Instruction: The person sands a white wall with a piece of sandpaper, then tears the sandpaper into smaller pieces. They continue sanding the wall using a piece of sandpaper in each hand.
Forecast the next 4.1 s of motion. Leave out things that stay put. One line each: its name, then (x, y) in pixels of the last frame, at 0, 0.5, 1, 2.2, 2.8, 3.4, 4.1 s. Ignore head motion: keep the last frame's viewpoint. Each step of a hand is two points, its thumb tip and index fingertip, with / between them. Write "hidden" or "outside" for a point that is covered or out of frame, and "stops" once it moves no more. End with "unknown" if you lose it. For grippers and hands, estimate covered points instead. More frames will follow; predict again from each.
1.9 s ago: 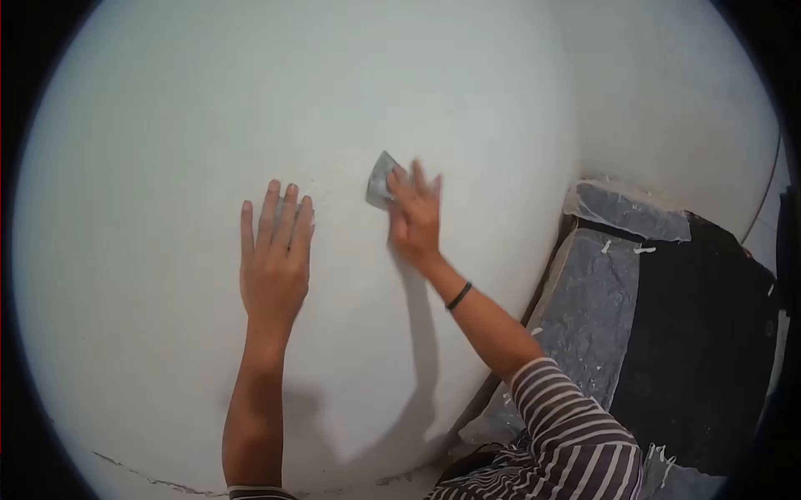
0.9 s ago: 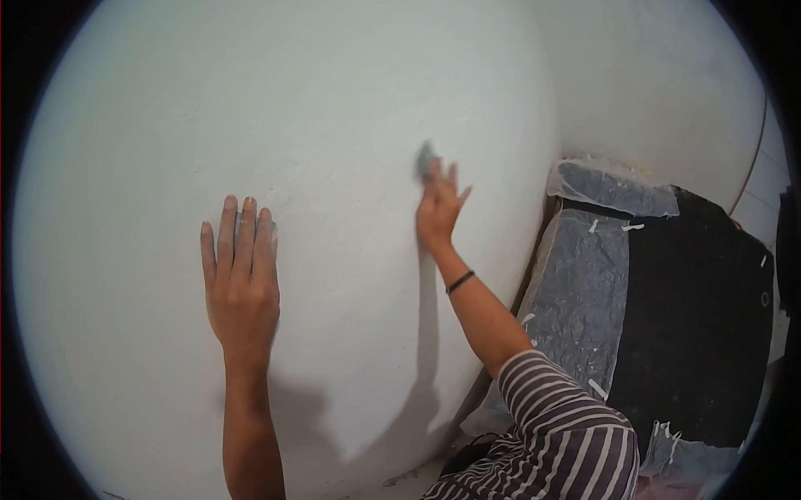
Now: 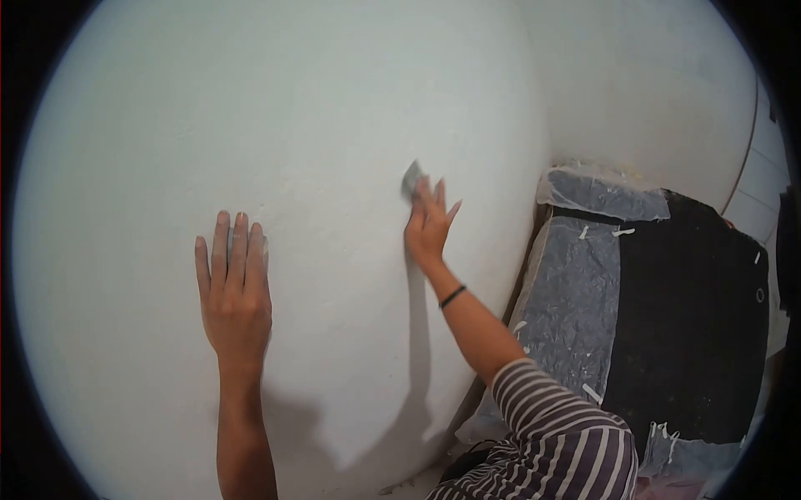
folded gray sandpaper piece: (413, 180) (413, 182) (423, 158) (407, 130) (409, 130) (408, 132) (366, 186)
right hand: (416, 201)/(419, 179) (415, 205)/(418, 185) (423, 182)/(427, 165) (408, 159)/(410, 141) (410, 150)/(413, 132) (411, 157)/(411, 138) (377, 203)/(375, 182)

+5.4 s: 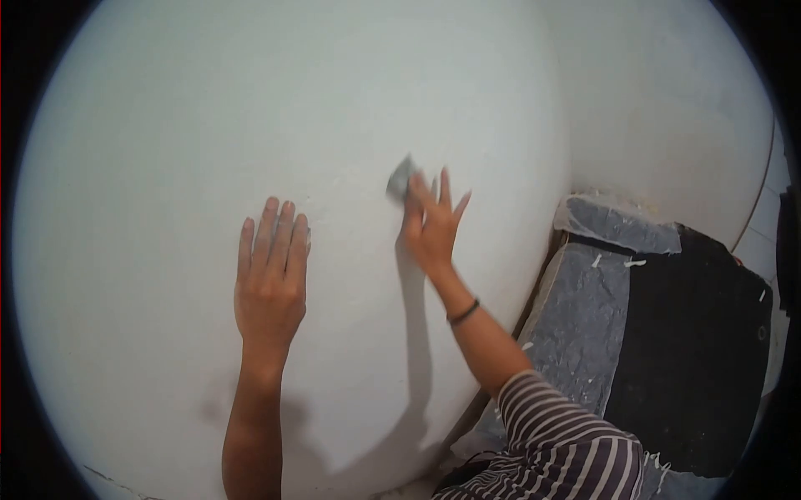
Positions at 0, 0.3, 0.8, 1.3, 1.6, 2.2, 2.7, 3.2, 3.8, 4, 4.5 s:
folded gray sandpaper piece: (402, 180) (399, 196) (406, 191) (402, 202) (402, 212) (404, 208) (417, 222) (413, 210) (415, 239) (403, 199) (428, 254)
right hand: (411, 200)/(411, 176) (409, 217)/(407, 195) (417, 217)/(412, 193) (412, 228)/(410, 203) (415, 234)/(413, 206) (414, 230)/(414, 204) (421, 244)/(424, 222) (419, 231)/(420, 208) (419, 250)/(420, 225) (407, 222)/(410, 196) (433, 262)/(436, 240)

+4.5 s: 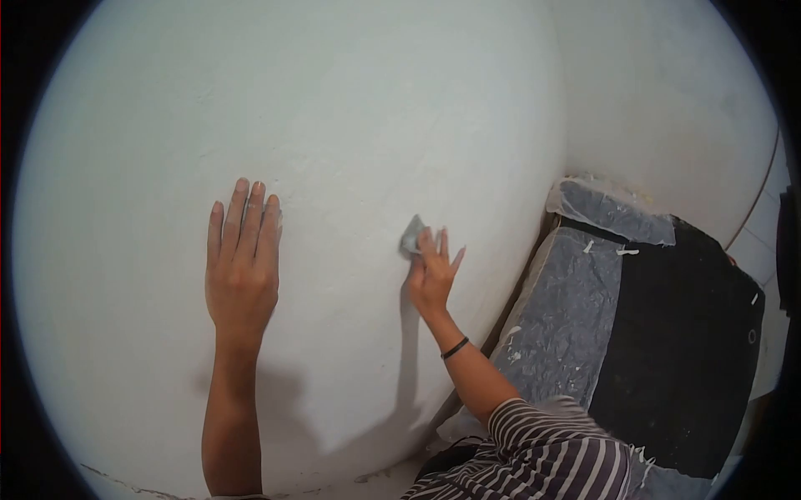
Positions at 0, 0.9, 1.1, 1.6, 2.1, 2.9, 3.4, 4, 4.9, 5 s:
folded gray sandpaper piece: (412, 236) (435, 199) (458, 175) (439, 199) (451, 182) (418, 192) (447, 183) (454, 182) (481, 170) (445, 166)
right hand: (417, 245)/(421, 222) (435, 214)/(441, 196) (451, 191)/(458, 178) (439, 213)/(444, 199) (443, 203)/(449, 188) (422, 215)/(426, 192) (439, 207)/(446, 192) (450, 201)/(457, 188) (474, 179)/(476, 177) (441, 184)/(446, 171)

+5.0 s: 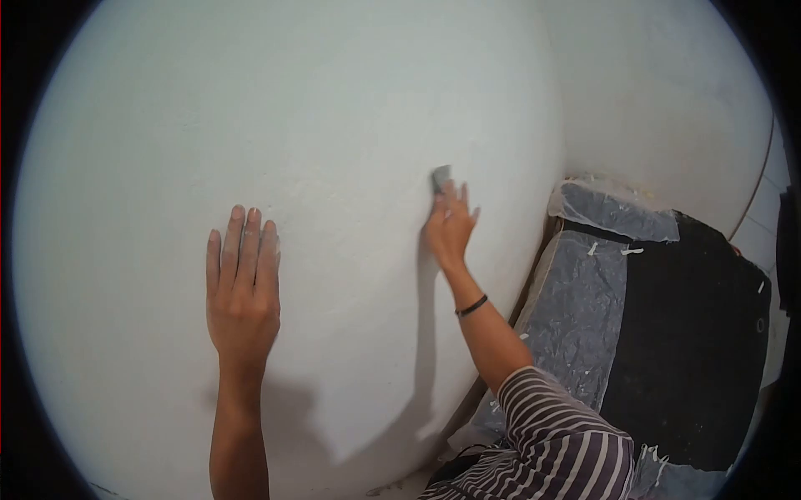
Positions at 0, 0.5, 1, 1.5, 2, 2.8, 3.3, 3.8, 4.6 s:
folded gray sandpaper piece: (441, 179) (429, 134) (401, 173) (417, 149) (430, 135) (397, 173) (433, 139) (412, 190) (429, 140)
right hand: (438, 197)/(442, 184) (424, 164)/(427, 144) (412, 184)/(414, 161) (417, 173)/(422, 154) (430, 157)/(437, 140) (407, 197)/(409, 171) (431, 170)/(433, 149) (421, 209)/(420, 183) (426, 173)/(431, 154)

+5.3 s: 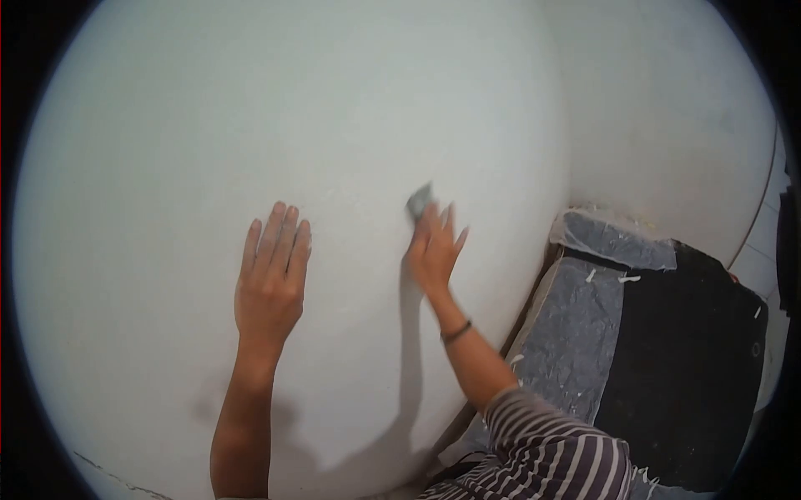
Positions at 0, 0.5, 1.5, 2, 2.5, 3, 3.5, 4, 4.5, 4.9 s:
folded gray sandpaper piece: (419, 201) (440, 175) (434, 171) (429, 182) (415, 207) (439, 176) (433, 197) (429, 183) (391, 142) (401, 137)
right hand: (423, 226)/(427, 206) (438, 195)/(443, 175) (433, 201)/(436, 183) (424, 205)/(431, 188) (409, 231)/(414, 210) (432, 195)/(440, 176) (428, 214)/(431, 199) (421, 203)/(428, 187) (383, 170)/(390, 144) (394, 163)/(398, 144)

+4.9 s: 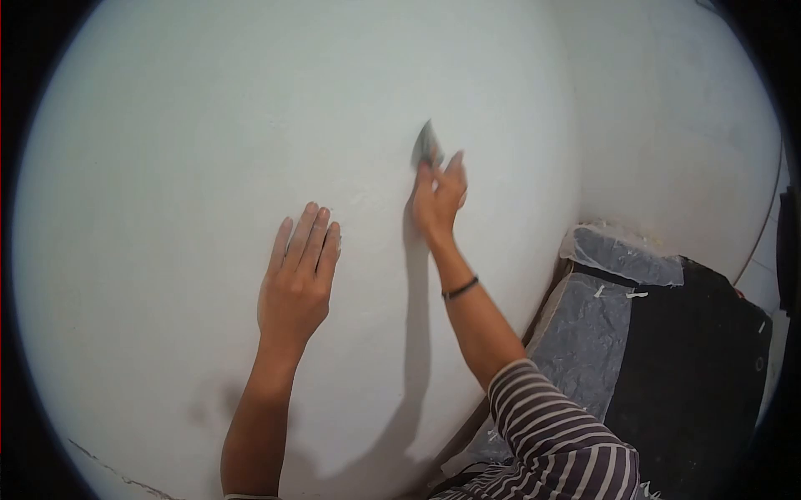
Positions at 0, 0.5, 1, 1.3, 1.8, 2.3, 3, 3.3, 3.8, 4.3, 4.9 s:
folded gray sandpaper piece: (427, 147) (415, 142) (363, 168) (349, 167) (326, 123) (362, 181) (367, 137) (358, 141) (427, 98) (474, 104) (481, 104)
right hand: (419, 173)/(423, 155) (417, 166)/(420, 151) (365, 203)/(363, 172) (351, 198)/(346, 169) (334, 157)/(325, 126) (362, 213)/(354, 186) (379, 166)/(372, 139) (383, 164)/(366, 139) (421, 118)/(419, 106) (467, 122)/(466, 113) (476, 123)/(474, 120)

